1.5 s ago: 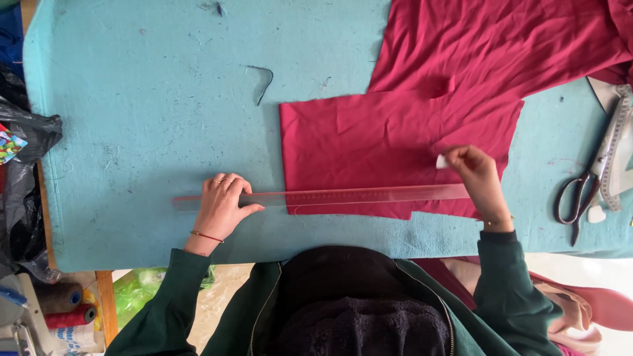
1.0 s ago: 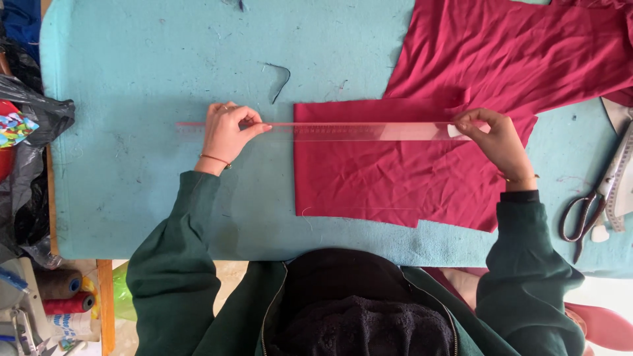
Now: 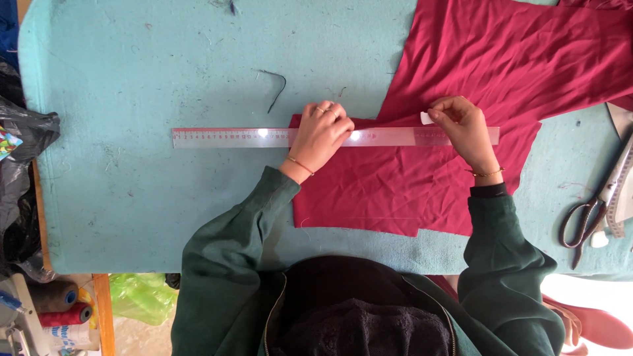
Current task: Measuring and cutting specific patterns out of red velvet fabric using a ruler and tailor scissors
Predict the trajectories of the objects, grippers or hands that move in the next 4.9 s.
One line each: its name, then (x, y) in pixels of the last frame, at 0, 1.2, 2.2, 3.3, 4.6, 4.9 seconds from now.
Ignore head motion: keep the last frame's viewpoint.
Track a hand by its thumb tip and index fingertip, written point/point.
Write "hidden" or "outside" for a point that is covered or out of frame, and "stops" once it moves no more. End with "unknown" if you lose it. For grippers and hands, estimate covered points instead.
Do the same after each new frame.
long clear plastic ruler: (336, 137) (336, 134) (336, 130) (337, 131) (337, 147) (346, 248)
white tailor's chalk: (427, 118) (496, 135) (499, 126) hidden (450, 250) (385, 292)
left hand: (349, 131)/(346, 130) (237, 143)/(212, 120) (236, 140)/(209, 117) (358, 171)/(345, 143) (279, 154)/(260, 150) (305, 220)/(285, 210)
right hand: (430, 113)/(433, 111) (509, 131)/(505, 137) (512, 122)/(509, 128) (322, 120)/(321, 122) (447, 249)/(459, 250) (384, 291)/(396, 292)

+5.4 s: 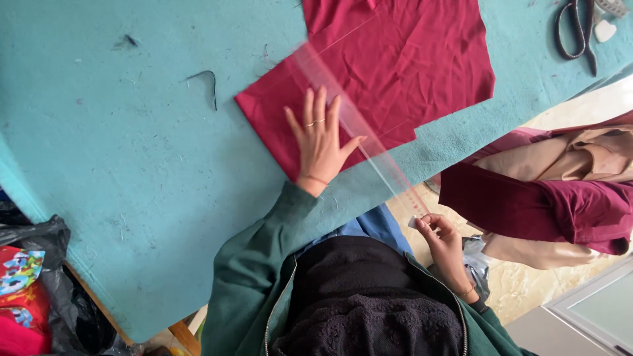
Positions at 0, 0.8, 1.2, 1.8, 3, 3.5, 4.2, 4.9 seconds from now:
long clear plastic ruler: (371, 148) (403, 151) (404, 146) (402, 146) (367, 74) (328, 138) (279, 87) (284, 92)
white tailor's chalk: (414, 222) (447, 173) (427, 123) (363, 31) (432, 189) (359, 132) (356, 24) (286, 72)
left hand: (363, 139)/(339, 98) (385, 127)/(367, 76) (387, 126)/(367, 76) (392, 125)/(368, 76) (312, 128)/(283, 106) (279, 162)/(264, 159) (240, 111)/(217, 121) (243, 116)/(220, 122)
right hand: (413, 221)/(417, 222) (447, 174)/(455, 174) (427, 123)/(434, 123) (365, 29)/(367, 31) (435, 192)/(437, 192) (361, 132)/(369, 128) (356, 26)/(357, 23) (286, 72)/(288, 69)

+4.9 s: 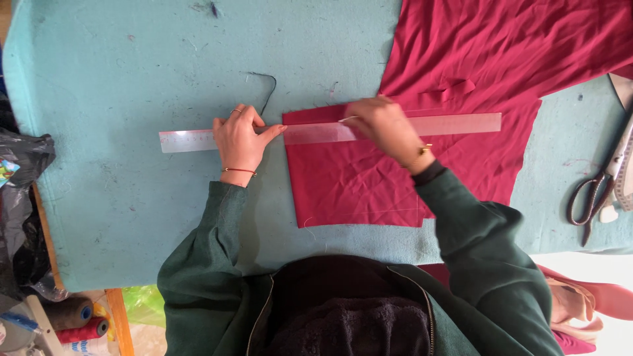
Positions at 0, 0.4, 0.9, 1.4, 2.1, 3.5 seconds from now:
long clear plastic ruler: (331, 133) (328, 132) (338, 170) (344, 230) (329, 237) (362, 260)
white tailor's chalk: (345, 121) (408, 134) (488, 152) (438, 207) (420, 213) (405, 270)
left hand: (283, 133)/(259, 128) (283, 126)/(257, 129) (277, 167)/(250, 172) (288, 231)/(262, 234) (282, 231)/(258, 232) (313, 239)/(290, 238)
right hand: (345, 121)/(348, 119) (465, 112)/(462, 113) (483, 152)/(486, 154) (438, 204)/(439, 202) (422, 211)/(426, 211) (403, 266)/(407, 262)

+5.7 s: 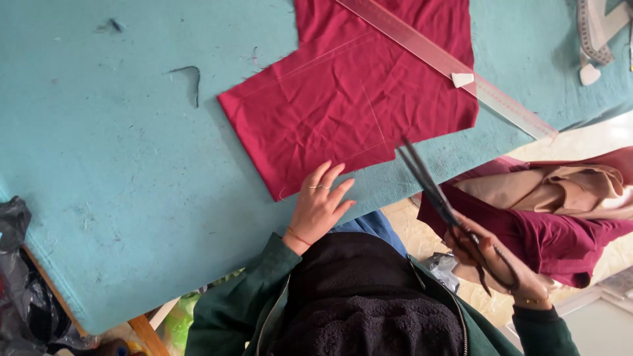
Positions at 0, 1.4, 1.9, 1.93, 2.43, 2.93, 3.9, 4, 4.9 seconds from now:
black tailor scissors: (453, 218) (414, 182) (405, 166) (404, 162) (392, 132) (383, 114) (447, 146) (458, 141) (455, 103)
left hand: (353, 197)/(351, 180) (370, 196)/(361, 147) (369, 196)/(361, 146) unknown
right hand: (488, 235)/(454, 211) (423, 202)/(407, 181) (409, 180)/(396, 165) (408, 176)/(394, 161) (395, 148)/(383, 137) (383, 126)/(371, 126) (471, 158)/(440, 151) (481, 149)/(449, 146) (477, 82)/(459, 93)

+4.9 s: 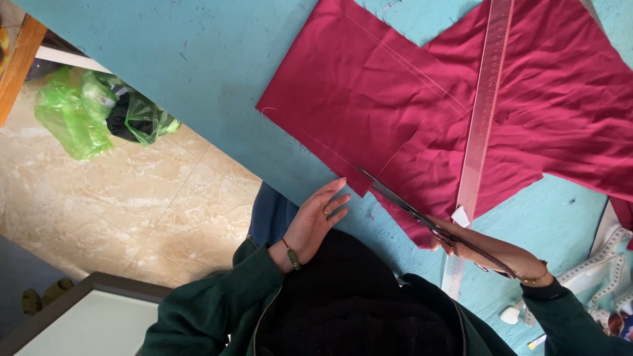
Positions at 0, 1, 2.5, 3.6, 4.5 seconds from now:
black tailor scissors: (433, 226) (419, 218) (364, 170) (331, 153) (494, 201)
left hand: (327, 192)/(341, 180) (337, 191)/(347, 179) (337, 194)/(350, 183) (339, 194)/(353, 185) (382, 141)/(384, 146)
right hand: (458, 234)/(442, 225) (436, 236)/(413, 213) (357, 172)/(367, 183) (326, 158)/(339, 173) (516, 214)/(458, 199)

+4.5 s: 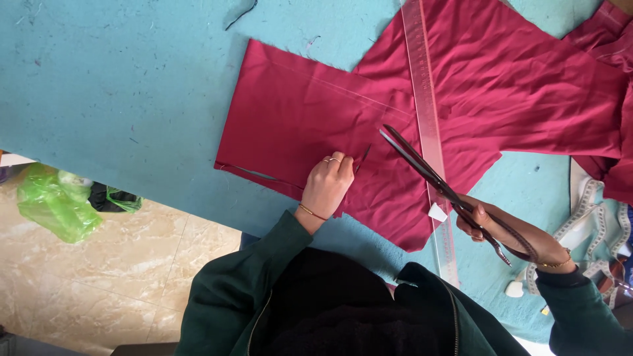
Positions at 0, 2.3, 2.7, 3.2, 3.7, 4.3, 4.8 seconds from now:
black tailor scissors: (455, 199) (410, 128) (406, 122) (377, 105) (343, 87) (337, 84) (479, 165)
left hand: (343, 163)/(347, 167) (350, 167)/(349, 164) (351, 167)/(350, 163) (350, 166)/(350, 165) (349, 165)/(349, 164) (349, 166)/(350, 163) (267, 131)/(256, 117)
right hand: (474, 211)/(426, 202) (442, 145)/(412, 123) (415, 133)/(390, 130) (374, 115)/(369, 123) (336, 91)/(352, 108) (329, 90)/(349, 102) (461, 184)/(474, 174)

